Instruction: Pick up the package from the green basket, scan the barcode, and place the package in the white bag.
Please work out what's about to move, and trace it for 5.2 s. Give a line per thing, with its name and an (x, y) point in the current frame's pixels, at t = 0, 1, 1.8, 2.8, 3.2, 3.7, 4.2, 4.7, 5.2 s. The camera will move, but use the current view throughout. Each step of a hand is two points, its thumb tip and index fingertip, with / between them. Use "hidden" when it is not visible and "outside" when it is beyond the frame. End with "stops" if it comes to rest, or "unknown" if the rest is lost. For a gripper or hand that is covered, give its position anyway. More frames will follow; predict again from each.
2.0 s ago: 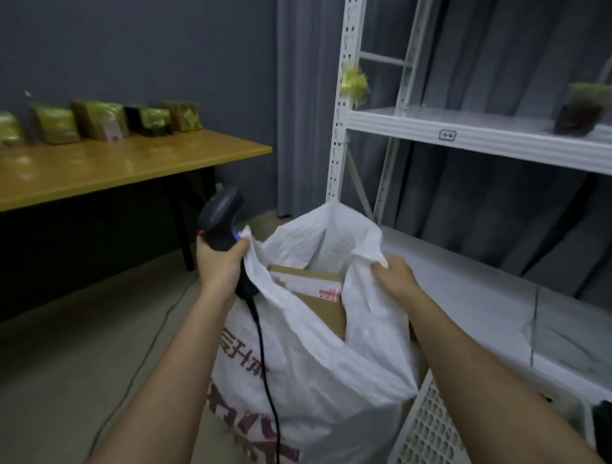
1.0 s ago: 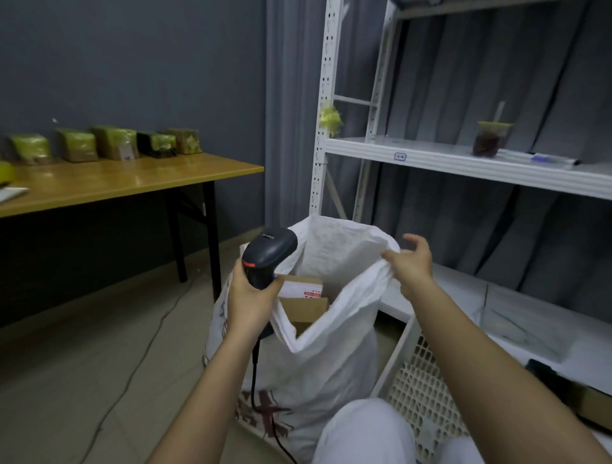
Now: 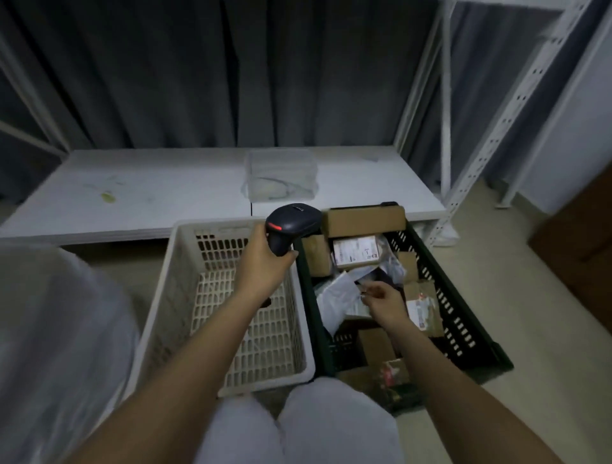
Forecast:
black barcode scanner: (292, 222) (274, 196) (261, 259) (278, 264) (279, 276) (292, 283) (279, 275) (272, 256) (286, 262)
long cardboard box: (364, 221) (345, 203) (312, 311) (327, 285) (309, 302) (301, 308) (295, 307) (335, 260) (331, 259)
left hand: (296, 250)/(280, 225) (285, 218)/(268, 204) (272, 285)/(249, 259) (286, 290)/(267, 263) (285, 304)/(268, 275) (295, 313)/(280, 281) (286, 302)/(268, 276) (284, 282)/(260, 258) (295, 285)/(271, 261)
right hand: (365, 302)/(361, 294) (355, 214)/(389, 187) (342, 338)/(367, 291) (337, 286)/(349, 274) (317, 298)/(333, 300) (323, 294)/(312, 270) (328, 297)/(302, 261) (362, 295)/(373, 253) (353, 291)/(360, 250)

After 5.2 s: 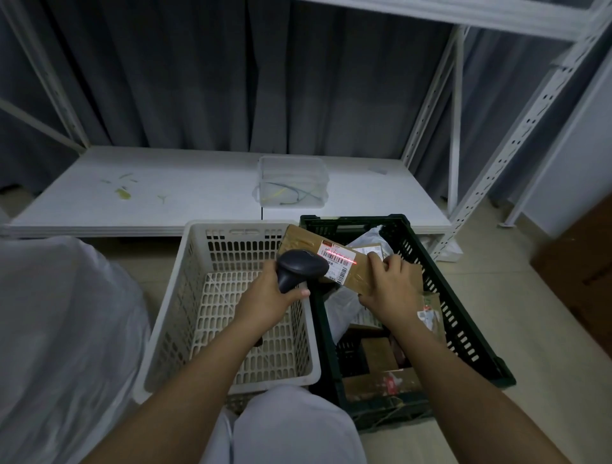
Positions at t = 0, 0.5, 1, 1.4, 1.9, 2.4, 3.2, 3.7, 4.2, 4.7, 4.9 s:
black barcode scanner: (300, 265) (295, 265) (168, 150) hidden hidden hidden (350, 227) (324, 230) (321, 203) (233, 199) (218, 198)
long cardboard box: (344, 265) (344, 263) (259, 133) outside outside outside stops
small cardboard box marked 4-3: (369, 252) (369, 252) (369, 252) (369, 252) (369, 252) (369, 252) (369, 252) (355, 257) (355, 225) (286, 242) (271, 244)
left hand: (309, 288)/(286, 263) (306, 287)/(281, 261) (209, 192)/(160, 175) unknown
right hand: (362, 298)/(372, 258) (362, 297)/(372, 258) (292, 203)/(331, 137) unknown

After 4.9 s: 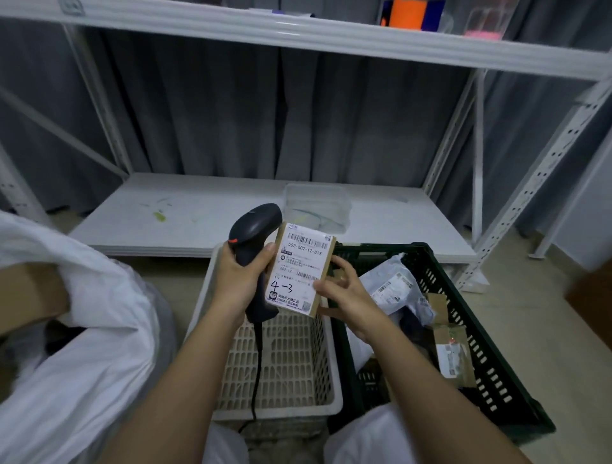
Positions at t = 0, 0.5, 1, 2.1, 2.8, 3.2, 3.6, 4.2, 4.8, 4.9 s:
black barcode scanner: (254, 226) (285, 251) (290, 259) outside hidden hidden outside hidden outside hidden
large white woven bag: (75, 349) (75, 349) (75, 349) (75, 349) (26, 418) (38, 410) (62, 396) (37, 298) (49, 339) (35, 342)
small cardboard box marked 4-3: (300, 270) (326, 270) (326, 272) (157, 204) outside outside outside hidden hidden hidden
left hand: (274, 244)/(255, 237) (293, 272)/(276, 253) (298, 279)/(280, 256) (35, 237)/outside unknown
right hand: (312, 285)/(324, 259) (327, 280)/(349, 266) (329, 284)/(349, 266) (154, 218)/(205, 175) outside outside (13, 290)/(26, 280) outside outside outside

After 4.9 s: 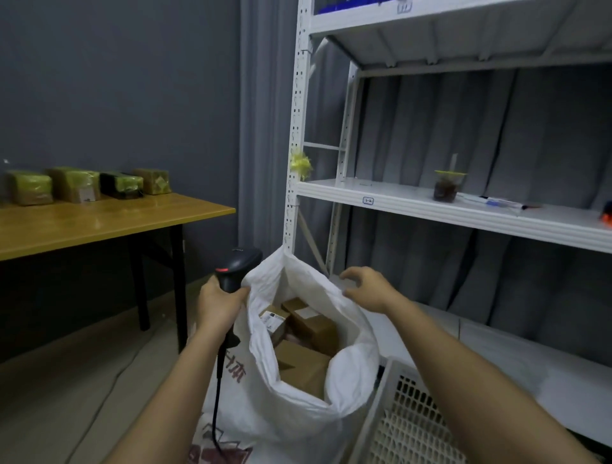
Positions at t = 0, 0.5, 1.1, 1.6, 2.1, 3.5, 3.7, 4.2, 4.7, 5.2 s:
black barcode scanner: (237, 264) (320, 279) (576, 368) (574, 443) (551, 441) (472, 397) (477, 411) (473, 406) (442, 347) (287, 304)
large white woven bag: (292, 378) (277, 383) (329, 382) stops
small white plastic pouch: outside outside outside outside outside (512, 426) (512, 424) (512, 423) (486, 354) (322, 295)
left hand: (249, 288)/(238, 279) (328, 309)/(317, 295) (576, 399)/(563, 383) outside/(562, 446) outside/(543, 452) (476, 429)/(469, 404) (483, 440)/(473, 411) (483, 436)/(468, 406) (455, 376)/(438, 350) (309, 328)/(285, 307)
right hand: (343, 290)/(338, 275) (375, 358)/(360, 328) outside outside outside (531, 434)/(531, 433) (525, 432)/(527, 431) (527, 432)/(528, 432) (496, 372)/(499, 368) (332, 297)/(331, 293)

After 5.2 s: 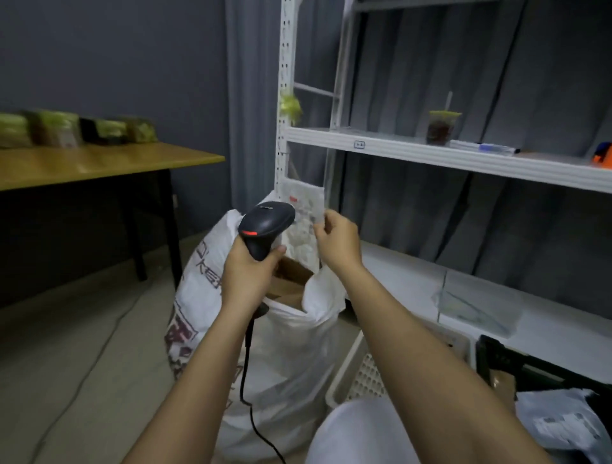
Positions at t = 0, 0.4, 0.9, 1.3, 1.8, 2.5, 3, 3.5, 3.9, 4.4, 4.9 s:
black barcode scanner: (266, 222) (357, 248) (491, 320) (483, 336) (480, 342) (461, 303) (411, 290) (415, 286) (417, 290) (419, 290) (447, 313)
small cardboard box with blue-dot label: (503, 387) (503, 387) (503, 387) (503, 387) (516, 399) (509, 335) (470, 314) (463, 326) (465, 321) (474, 308) (481, 335)
left hand: (287, 243)/(265, 226) (369, 272)/(354, 257) (495, 340)/(484, 322) (486, 352)/(476, 343) (483, 360)/(476, 352) (472, 328)/(460, 311) (425, 301)/(421, 300) (429, 304)/(422, 300) (432, 309)/(422, 300) (437, 311)/(422, 299) (449, 337)/(443, 316)
right hand: (313, 222)/(312, 220) (414, 276)/(414, 266) (554, 418)/(552, 413) (508, 387)/(508, 363) (503, 407)/(537, 402) (517, 327)/(532, 341) (470, 346)/(496, 324) (476, 338)/(470, 335) (470, 345)/(484, 324) (469, 334)/(498, 321) (476, 347)/(515, 342)

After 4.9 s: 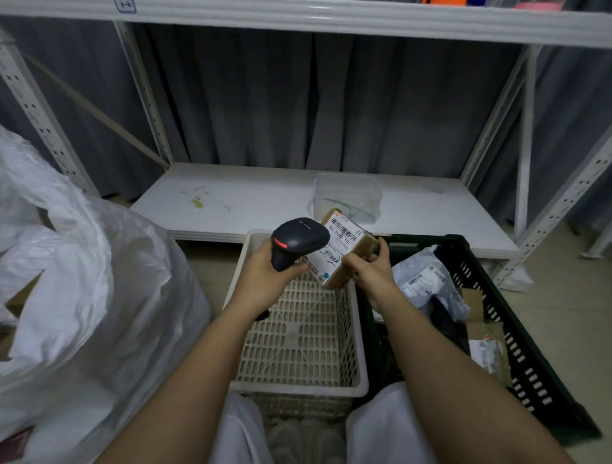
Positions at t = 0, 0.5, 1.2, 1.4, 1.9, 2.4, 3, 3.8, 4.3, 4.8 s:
black barcode scanner: (298, 237) (300, 243) (295, 239) (255, 205) outside outside (369, 241) (371, 250) (371, 254) (359, 223)
small cardboard box with blue-dot label: (339, 249) (340, 255) (336, 249) (306, 222) outside hidden hidden hidden hidden hidden
gray plastic mailer: (426, 282) (426, 282) (426, 282) (426, 282) (426, 282) (426, 282) (426, 282) (419, 282) (409, 287) (387, 264)
left hand: (306, 266)/(295, 242) (312, 270)/(294, 238) (303, 268)/(289, 240) (271, 237)/(248, 211) outside (31, 258)/outside (372, 264)/(363, 249) (375, 266)/(368, 254) (376, 271)/(369, 261) (369, 247)/(357, 234)
right hand: (341, 259)/(376, 236) (346, 265)/(380, 243) (339, 261)/(374, 234) (314, 235)/(358, 205) outside (186, 235)/(175, 208) (429, 332)/(424, 325) (419, 307)/(413, 291) (417, 320)/(420, 322) (388, 238)/(388, 247)

